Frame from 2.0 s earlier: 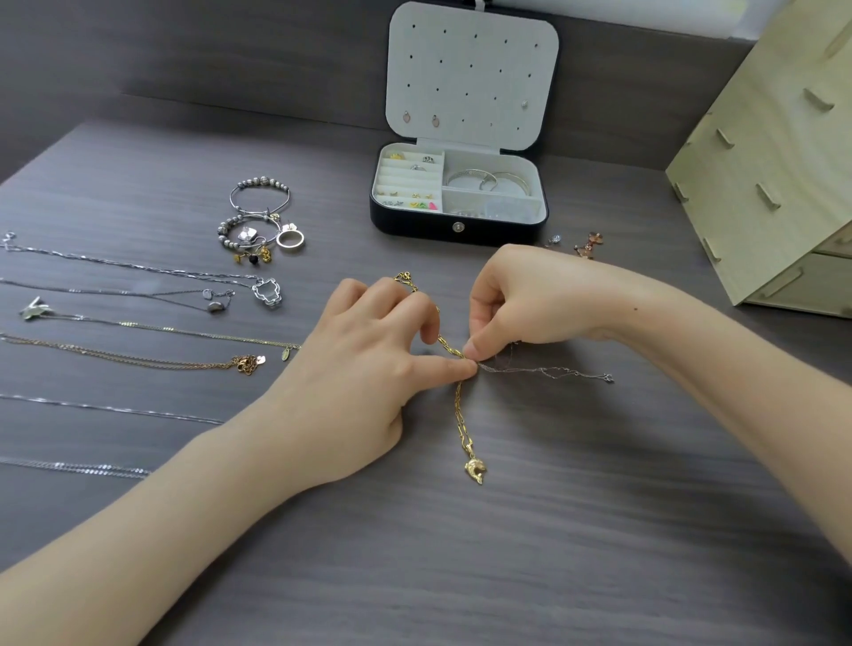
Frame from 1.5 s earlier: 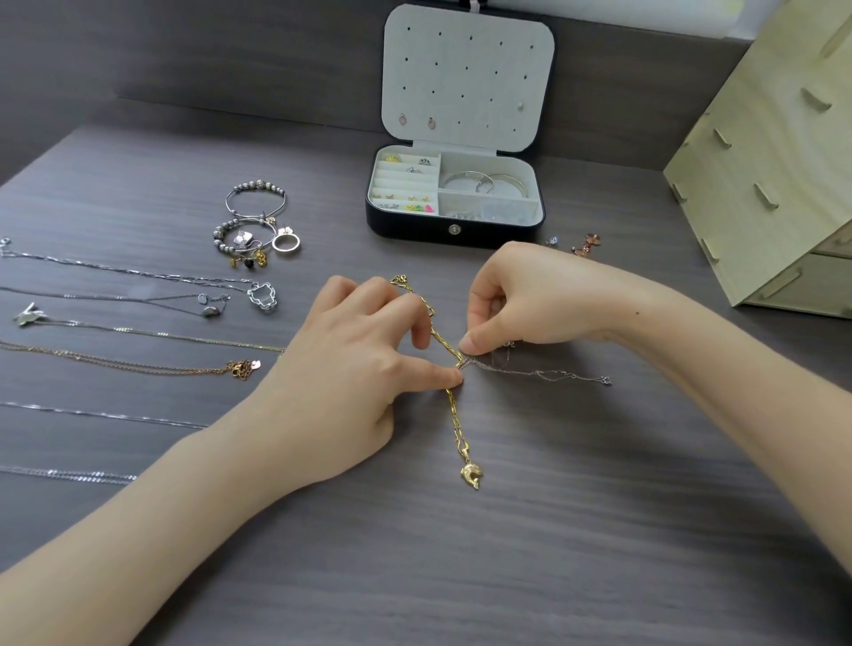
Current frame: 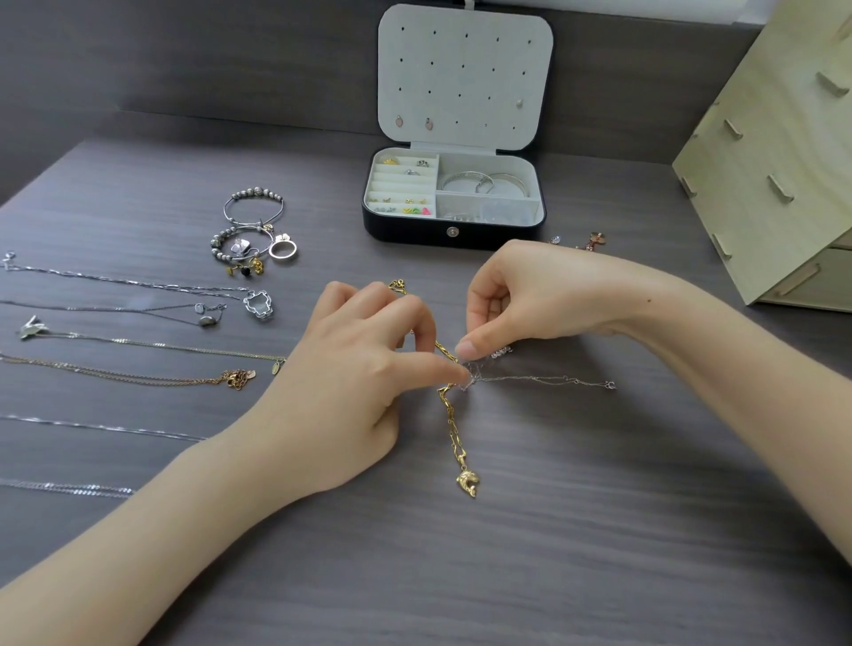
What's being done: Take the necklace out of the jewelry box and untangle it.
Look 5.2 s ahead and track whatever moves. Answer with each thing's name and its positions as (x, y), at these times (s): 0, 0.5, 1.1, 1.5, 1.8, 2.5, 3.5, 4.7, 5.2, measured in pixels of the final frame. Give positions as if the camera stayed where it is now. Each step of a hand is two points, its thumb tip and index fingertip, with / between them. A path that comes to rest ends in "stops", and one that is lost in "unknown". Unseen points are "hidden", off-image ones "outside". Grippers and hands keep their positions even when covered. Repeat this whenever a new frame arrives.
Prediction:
gold necklace with dolphin pendant: (446, 393) (455, 377) (449, 386) (447, 389) (447, 374) (442, 371) (444, 402) (441, 385) (438, 392)
left hand: (374, 371)/(461, 377) (379, 373)/(465, 384) (380, 370)/(449, 381) (371, 367)/(455, 380) (367, 365)/(444, 375) (410, 342)/(429, 355) (457, 327)/(451, 335) (438, 318)/(424, 321) (437, 308)/(438, 313)
right hand: (443, 354)/(472, 344) (451, 353)/(477, 346) (442, 356)/(458, 344) (449, 366)/(460, 349) (474, 364)/(473, 351) (461, 344)/(467, 351) (461, 315)/(461, 324) (449, 334)/(456, 339) (448, 335)/(457, 341)

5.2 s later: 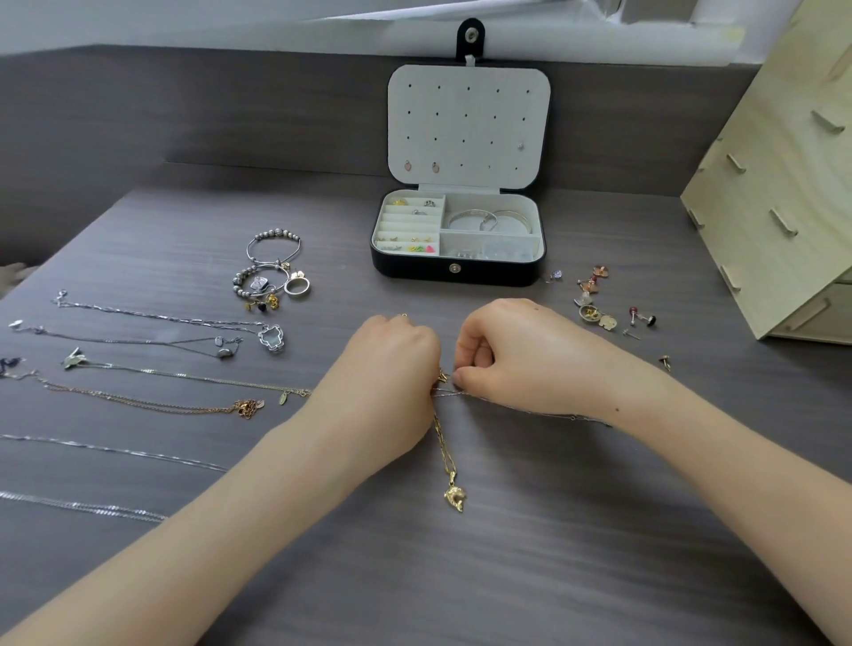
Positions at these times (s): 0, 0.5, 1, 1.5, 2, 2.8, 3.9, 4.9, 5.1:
gold necklace with dolphin pendant: (438, 424) (430, 414) (431, 409) (426, 368) (409, 352) (385, 272) (411, 313) (391, 208) (439, 310)
thin silver necklace: (519, 412) (453, 388) (481, 396) (510, 404) (512, 404) (515, 405) (475, 388) stops
left hand: (437, 342)/(439, 345) (419, 342)/(424, 357) (425, 358)/(437, 337) (408, 357)/(421, 318) (371, 347)/(393, 317) (359, 223)/(425, 266) (330, 206)/(345, 198) (356, 225)/(350, 261) (414, 291)/(400, 303)
right hand: (447, 367)/(455, 374) (455, 363)/(463, 374) (426, 371)/(456, 368) (440, 370)/(452, 370) (455, 359)/(462, 368) (459, 361)/(463, 371) (479, 344)/(463, 363) (456, 185)/(458, 213) (511, 308)/(510, 319)

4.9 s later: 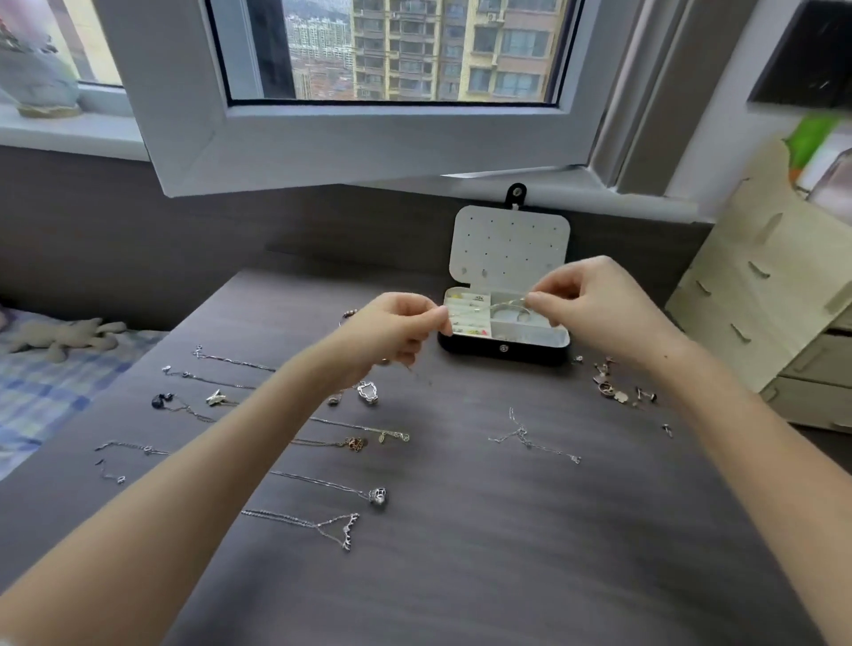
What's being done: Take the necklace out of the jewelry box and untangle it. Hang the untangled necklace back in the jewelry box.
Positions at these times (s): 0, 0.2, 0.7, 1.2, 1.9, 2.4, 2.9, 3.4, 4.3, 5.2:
gold necklace with dolphin pendant: (493, 308) (506, 376) (491, 386) stops
thin silver necklace: (524, 437) (524, 437) (530, 440) (536, 414) (582, 388) (551, 401) (539, 386) (550, 471) (545, 465) (545, 465)
left hand: (453, 314)/(449, 338) (478, 363)/(468, 370) (513, 429)/(503, 425) (496, 385)/(497, 399) (555, 425)/(545, 407) (482, 367)/(484, 331) (492, 337)/(500, 362) (477, 416)/(482, 427) (463, 349)/(478, 354) (468, 201)/(475, 194)
right hand: (525, 294)/(525, 311) (553, 379)/(551, 388) (547, 440)/(560, 440) (582, 408)/(582, 425) (602, 324)/(650, 354) (628, 427)/(651, 448) (614, 443)/(644, 470) (616, 481)/(626, 496) (597, 380)/(609, 405) (518, 197)/(518, 203)

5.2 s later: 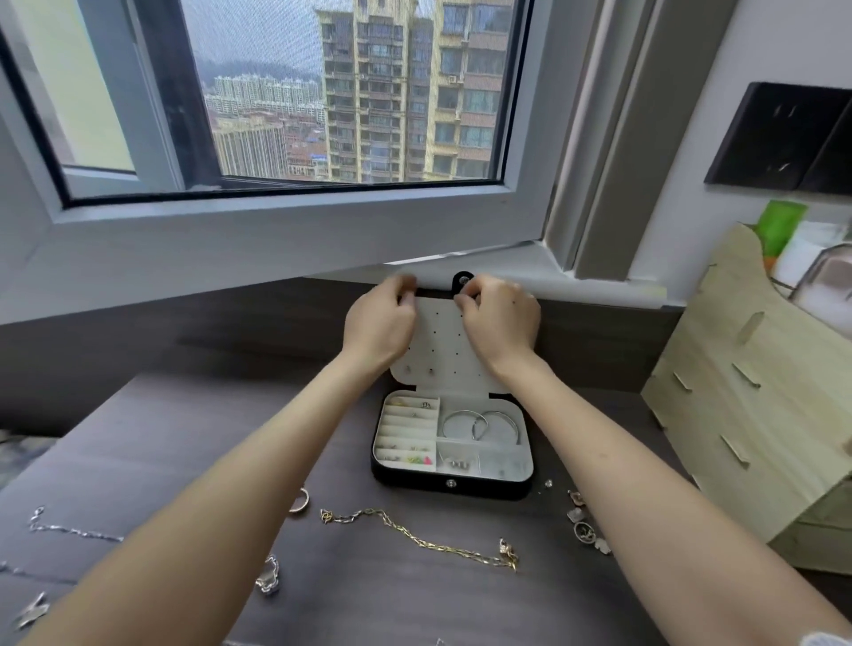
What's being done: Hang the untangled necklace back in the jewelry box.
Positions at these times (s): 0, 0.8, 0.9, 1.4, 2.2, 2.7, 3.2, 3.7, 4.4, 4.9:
thin silver necklace: outside outside outside outside outside (559, 435) (503, 270) (491, 297) (487, 324) (492, 335)
white perforated jewelry box panel: (442, 346) (459, 434) stops
left hand: (404, 294)/(414, 283) (457, 532)/(452, 544) (462, 597)/(457, 611) outside (471, 498)/(473, 531) (464, 379)/(481, 381) (450, 359)/(462, 348) (463, 369)/(458, 365) (475, 310)/(475, 315) (474, 334)/(466, 345)
right hand: (464, 286)/(466, 290) (543, 630)/(558, 645) outside outside (557, 601)/(551, 618) (495, 276)/(491, 313) (501, 171)/(497, 185) (489, 233)/(484, 247) (490, 296)/(487, 302) (504, 309)/(511, 319)

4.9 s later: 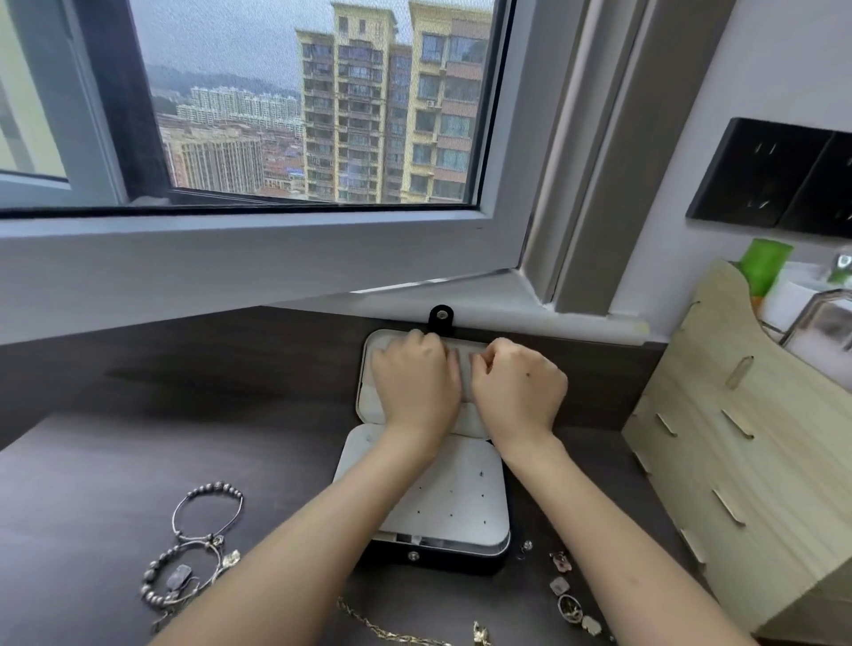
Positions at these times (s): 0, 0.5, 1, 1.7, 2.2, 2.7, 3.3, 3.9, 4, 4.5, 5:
gold necklace with dolphin pendant: (389, 634) (389, 634) (389, 634) (389, 634) (433, 643) (446, 640) outside (509, 603) (526, 610) (472, 638) outside
left hand: (447, 370)/(438, 382) (422, 407)/(412, 410) (430, 389)/(423, 390) (407, 573)/(416, 586) (440, 606)/(454, 602) (441, 631)/(446, 627) (485, 614)/(488, 628) (490, 588)/(511, 613) (473, 590)/(490, 625) (343, 420)/(351, 466) (533, 540)/(525, 537)
right hand: (479, 344)/(487, 354) (475, 347)/(465, 354) (479, 364)/(472, 365) (467, 625)/(486, 610) (491, 594)/(494, 596) (451, 610)/(461, 622) (461, 539)/(478, 549) (529, 486)/(572, 520) (562, 471)/(614, 512) (610, 610)/(624, 614) (506, 625)/(495, 563)

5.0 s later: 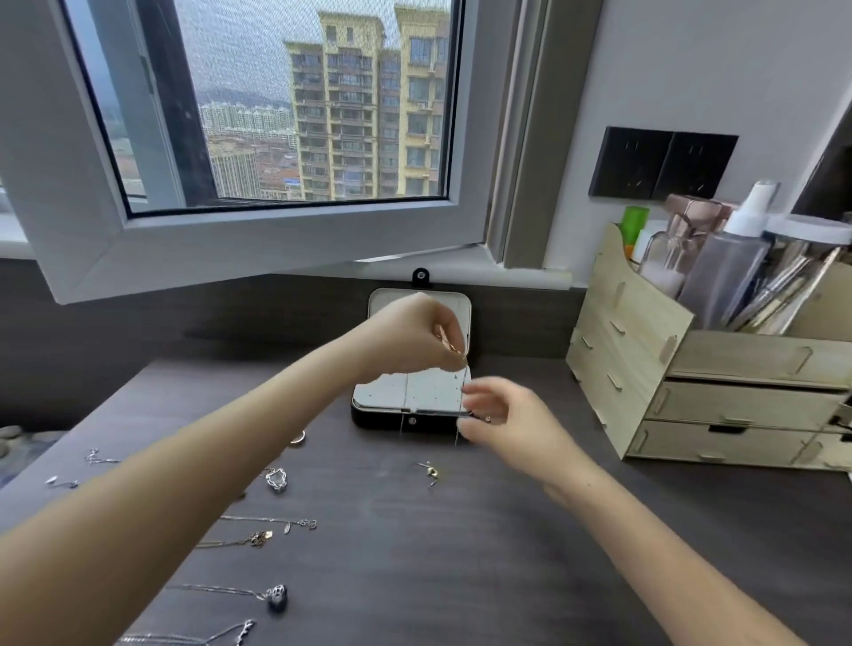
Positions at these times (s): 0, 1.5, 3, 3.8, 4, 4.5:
gold necklace with dolphin pendant: (433, 406) (411, 279) (413, 309) (403, 320) stops
pale chain necklace with white charm and oval tag: (240, 518) (240, 518) (240, 518) (240, 518) (230, 518) (325, 472)
left hand: (465, 361)/(460, 359) (396, 344)/(398, 346) (407, 307)/(398, 321) (292, 399)/(294, 398) (269, 449)/(275, 447) (314, 481)/(315, 478)
right hand: (457, 418)/(452, 392) (415, 208)/(410, 218) (430, 305)/(427, 309) (284, 515)/(298, 500) (292, 514)/(303, 515) (303, 456)/(309, 475)

